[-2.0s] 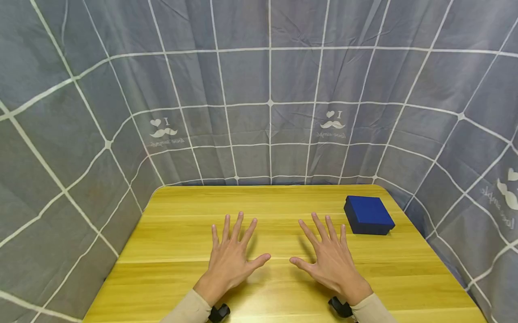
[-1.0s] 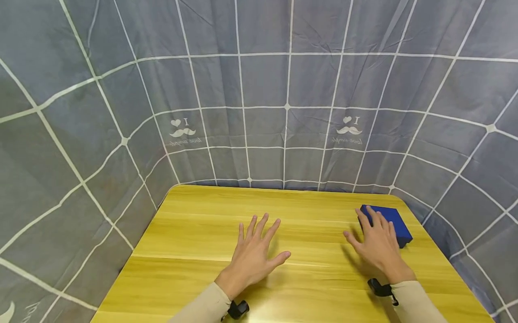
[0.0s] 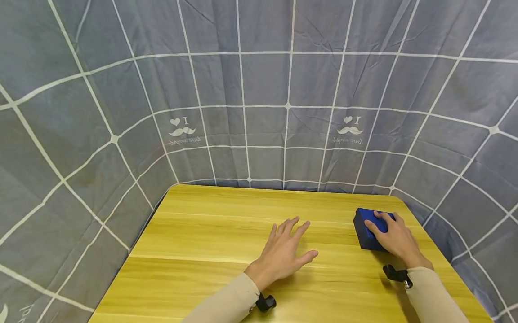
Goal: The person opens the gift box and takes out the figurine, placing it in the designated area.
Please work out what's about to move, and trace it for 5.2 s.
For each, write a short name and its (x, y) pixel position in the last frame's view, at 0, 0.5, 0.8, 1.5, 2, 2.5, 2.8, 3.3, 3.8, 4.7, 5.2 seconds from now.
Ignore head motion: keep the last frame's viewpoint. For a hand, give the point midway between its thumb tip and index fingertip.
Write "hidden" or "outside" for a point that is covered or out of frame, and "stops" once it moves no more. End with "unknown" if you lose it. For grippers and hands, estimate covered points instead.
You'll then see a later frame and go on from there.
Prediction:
blue gift box lid: (380, 223) (372, 226) (367, 228) (349, 237) (339, 241) (332, 241) (327, 243) (318, 246) (308, 248) (297, 251) (294, 253)
dark blue gift box base: (377, 233) (370, 237) (364, 239) (349, 246) (338, 251) (331, 251) (326, 252) (317, 255) (307, 258) (297, 261) (291, 260)
left hand: (311, 237) (326, 238) (335, 239) (337, 244) (325, 247) (317, 248) (311, 249) (301, 252) (290, 255) (278, 262) (277, 260)
right hand: (370, 217) (364, 222) (360, 225) (342, 234) (331, 240) (325, 242) (320, 244) (311, 245) (301, 248) (297, 253) (295, 254)

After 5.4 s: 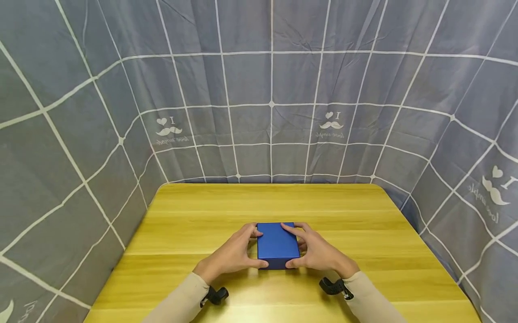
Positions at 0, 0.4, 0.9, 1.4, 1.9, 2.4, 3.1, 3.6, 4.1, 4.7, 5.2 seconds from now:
blue gift box lid: (278, 241) (277, 240) (277, 235) (270, 224) (251, 213) (237, 206) (222, 210) (221, 217) (221, 220) stops
left hand: (264, 250) (263, 247) (262, 243) (256, 233) (239, 212) (220, 203) (210, 207) (206, 220) (206, 225) (207, 227) (211, 225)
right hand: (280, 244) (281, 242) (280, 239) (275, 224) (261, 208) (248, 209) (233, 221) (229, 226) (228, 227) (229, 226) (234, 226)

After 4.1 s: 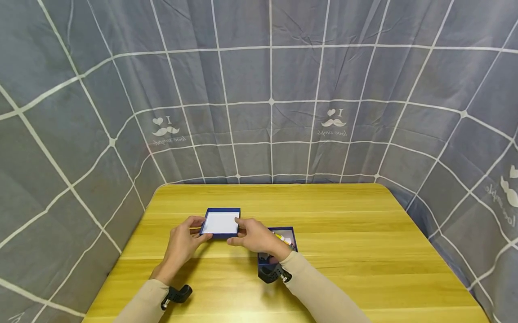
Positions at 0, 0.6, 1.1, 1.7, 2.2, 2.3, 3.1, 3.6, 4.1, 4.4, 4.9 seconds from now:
left hand: (204, 228) (205, 230) (209, 228) (233, 231) (254, 236) (258, 239) (264, 244) stops
right hand: (227, 230) (228, 230) (233, 230) (245, 230) (256, 231) (257, 231) (260, 236) (260, 240) stops

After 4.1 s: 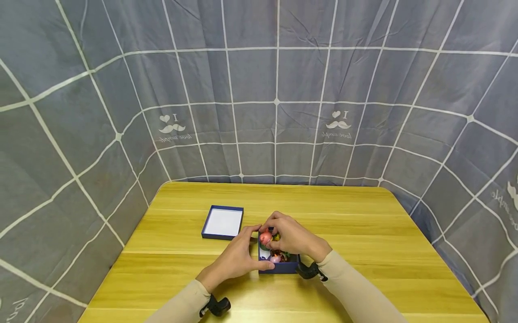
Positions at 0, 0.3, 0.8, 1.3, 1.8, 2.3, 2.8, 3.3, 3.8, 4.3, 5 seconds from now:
coral-headed figurine with green body: (266, 239) (266, 239) (267, 240) (268, 240) (266, 243) (267, 244) (268, 241) (270, 235) (276, 227) (289, 218) (302, 215)
right hand: (261, 240) (262, 240) (262, 241) (262, 243) (263, 242) (264, 244) (265, 241) (267, 235) (270, 225) (283, 217) (297, 213)

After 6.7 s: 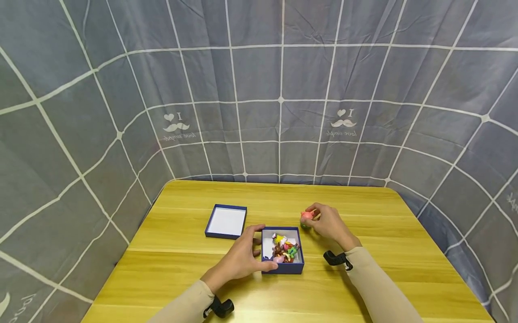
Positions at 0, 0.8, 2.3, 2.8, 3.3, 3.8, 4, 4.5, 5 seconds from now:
small light pink figurine: (278, 259) (278, 259) (278, 259) (278, 259) (277, 258) (277, 259) (277, 259) (276, 252) (277, 246)
right hand: (302, 217) (302, 216) (279, 238) (276, 258) (274, 257) (274, 260) (273, 260) (275, 251) (276, 248)

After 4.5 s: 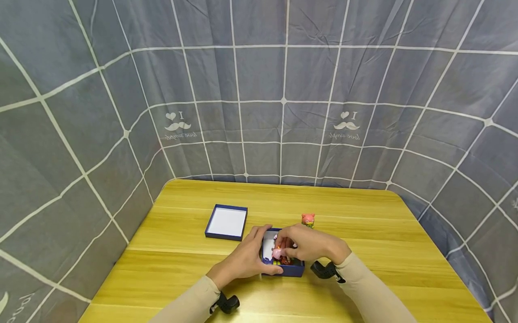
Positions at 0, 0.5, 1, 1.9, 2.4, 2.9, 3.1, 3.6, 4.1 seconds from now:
small light pink figurine: (277, 254) (277, 249) (280, 243) (288, 239) (292, 237) (296, 235) (298, 234) (303, 232) (311, 230)
right hand: (276, 254) (277, 251) (281, 248) (284, 241) (286, 239) (290, 237) (292, 235) (296, 232) (304, 230)

